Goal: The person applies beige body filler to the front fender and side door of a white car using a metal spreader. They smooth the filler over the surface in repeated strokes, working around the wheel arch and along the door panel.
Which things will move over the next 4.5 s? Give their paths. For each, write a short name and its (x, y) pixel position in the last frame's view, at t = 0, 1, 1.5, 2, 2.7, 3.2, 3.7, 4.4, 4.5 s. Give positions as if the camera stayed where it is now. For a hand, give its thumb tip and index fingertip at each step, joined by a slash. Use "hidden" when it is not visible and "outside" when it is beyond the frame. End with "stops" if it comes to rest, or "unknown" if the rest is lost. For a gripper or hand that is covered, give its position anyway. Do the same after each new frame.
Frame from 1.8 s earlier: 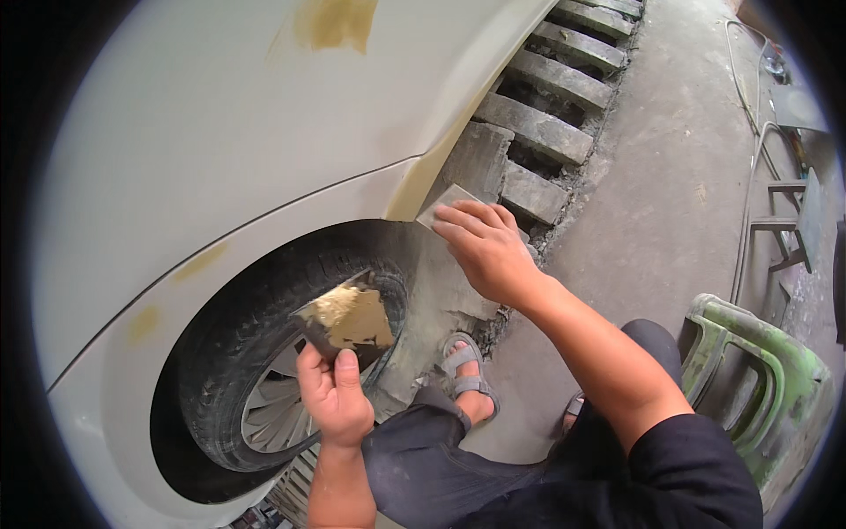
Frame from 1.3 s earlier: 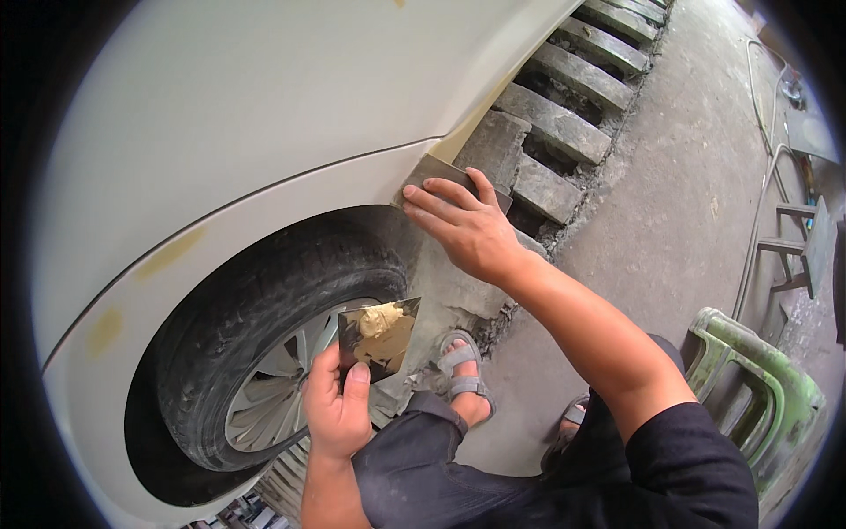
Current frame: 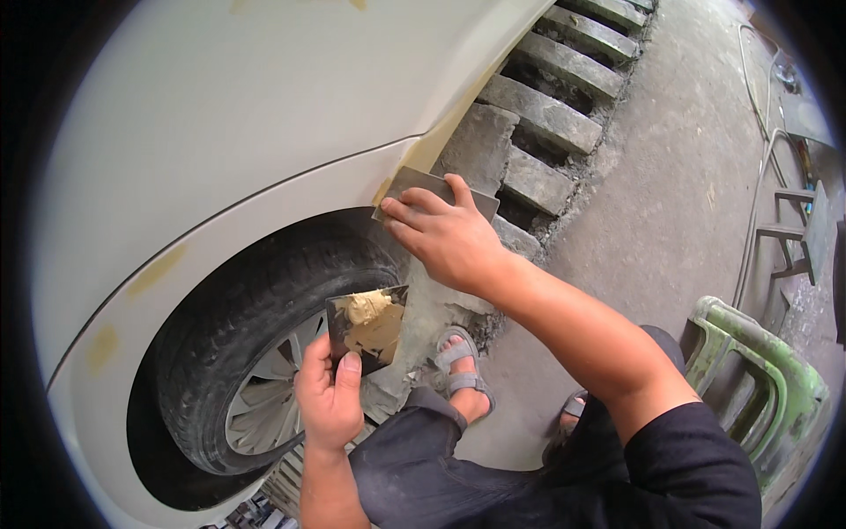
metal plate with beige filler: (366, 328) (365, 330) (358, 305) (338, 303) (315, 322) (316, 317) (318, 315) (346, 311) (339, 316)
flat metal spreader: (435, 205) (452, 172) (440, 314) (465, 324) (441, 182) (450, 177) (452, 175) (421, 307) (443, 317)
left hand: (352, 356)/(342, 326) (350, 357)/(342, 328) (356, 338)/(342, 303) (352, 342)/(327, 312) (325, 362)/(294, 329) (325, 357)/(298, 324) (325, 351)/(301, 323) (341, 339)/(323, 305) (337, 343)/(317, 309)
right hand: (409, 243)/(396, 224) (432, 208)/(412, 192) (460, 345)/(432, 313) (475, 382)/(447, 362) (433, 217)/(412, 200) (434, 211)/(412, 192) (438, 210)/(418, 191) (456, 336)/(427, 310) (456, 344)/(425, 326)

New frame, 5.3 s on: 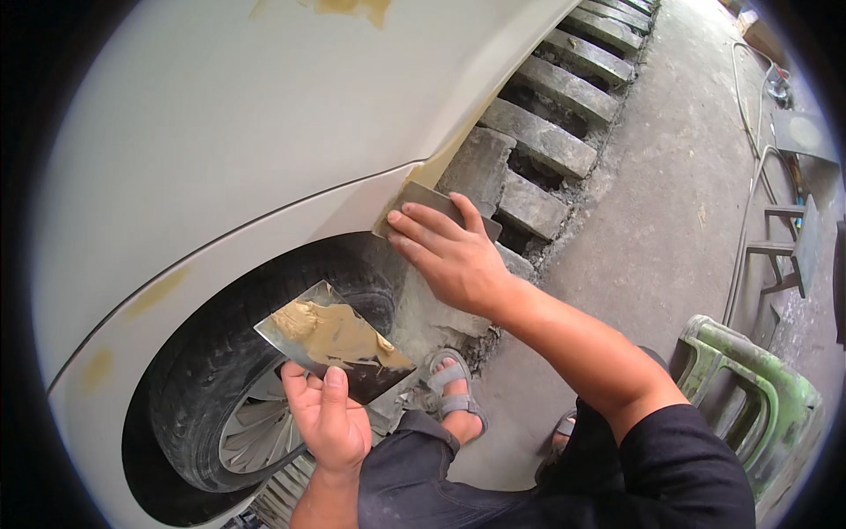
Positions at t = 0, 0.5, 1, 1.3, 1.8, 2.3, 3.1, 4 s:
metal plate with beige filler: (334, 343) (337, 342) (344, 343) (361, 343) (438, 384) (405, 398) (374, 402) (354, 289)
flat metal spreader: (438, 221) (441, 206) (448, 204) (456, 243) (411, 289) (382, 307) (361, 309) (497, 285)
left hand: (332, 372)/(311, 337) (337, 372)/(316, 339) (341, 372)/(321, 336) (352, 370)/(343, 333) (413, 403)/(430, 360) (379, 413)/(388, 371) (354, 412)/(359, 371) (355, 336)/(325, 291)
right hand: (418, 259)/(397, 240) (424, 241)/(405, 226) (432, 238)/(413, 221) (458, 264)/(439, 233) (441, 258)/(405, 240) (391, 243)/(413, 174) (371, 302)/(379, 238) (489, 327)/(488, 280)

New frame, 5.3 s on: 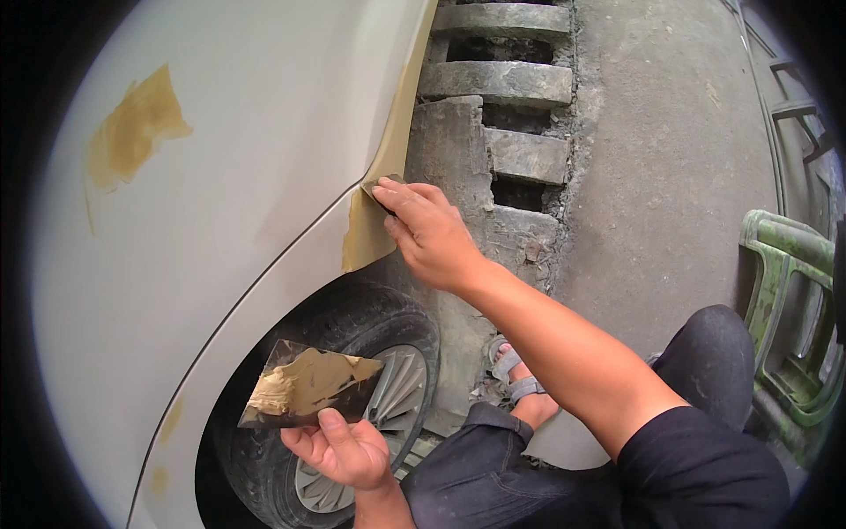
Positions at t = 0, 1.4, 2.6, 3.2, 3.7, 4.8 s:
metal plate with beige filler: (308, 386) (305, 408) (310, 404) (311, 401) stops
flat metal spreader: (386, 196) (379, 230) (401, 206) (397, 210) (401, 186) (406, 187)
left hand: (327, 420)/(283, 394) (323, 437)/(279, 411) (329, 436)/(282, 408) (328, 431)/(284, 409) stops
right hand: (395, 228)/(381, 196) (384, 272)/(371, 236) (408, 251)/(380, 224) (404, 236)/(375, 211) (406, 228)/(379, 199) (404, 230)/(379, 201)

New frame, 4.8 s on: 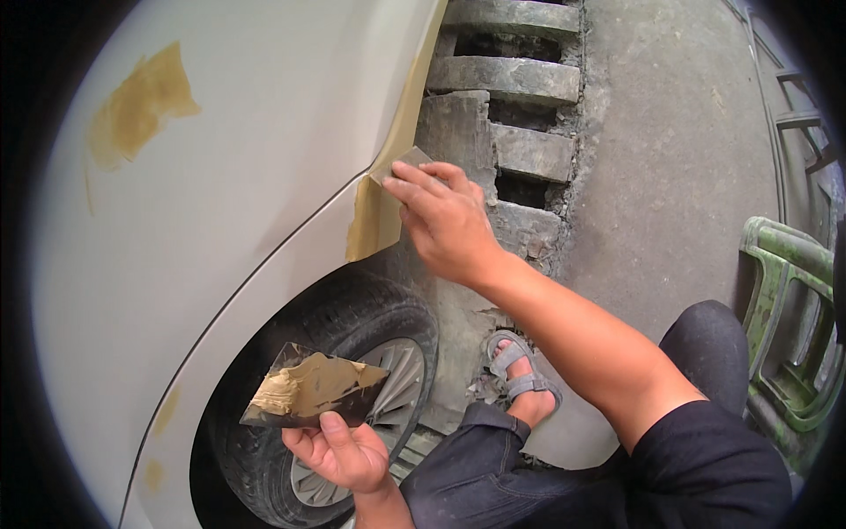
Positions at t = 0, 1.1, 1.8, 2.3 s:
metal plate with beige filler: (312, 389) (332, 373) (320, 396) (319, 393)
flat metal spreader: (412, 179) (405, 332) (415, 236) (429, 215)
left hand: (329, 421)/(285, 397) (334, 408)/(299, 374) (330, 426)/(288, 397) (330, 423)/(286, 394)
right hand: (409, 222)/(384, 191) (430, 369)/(398, 337) (405, 277)/(376, 266) (414, 260)/(388, 246)

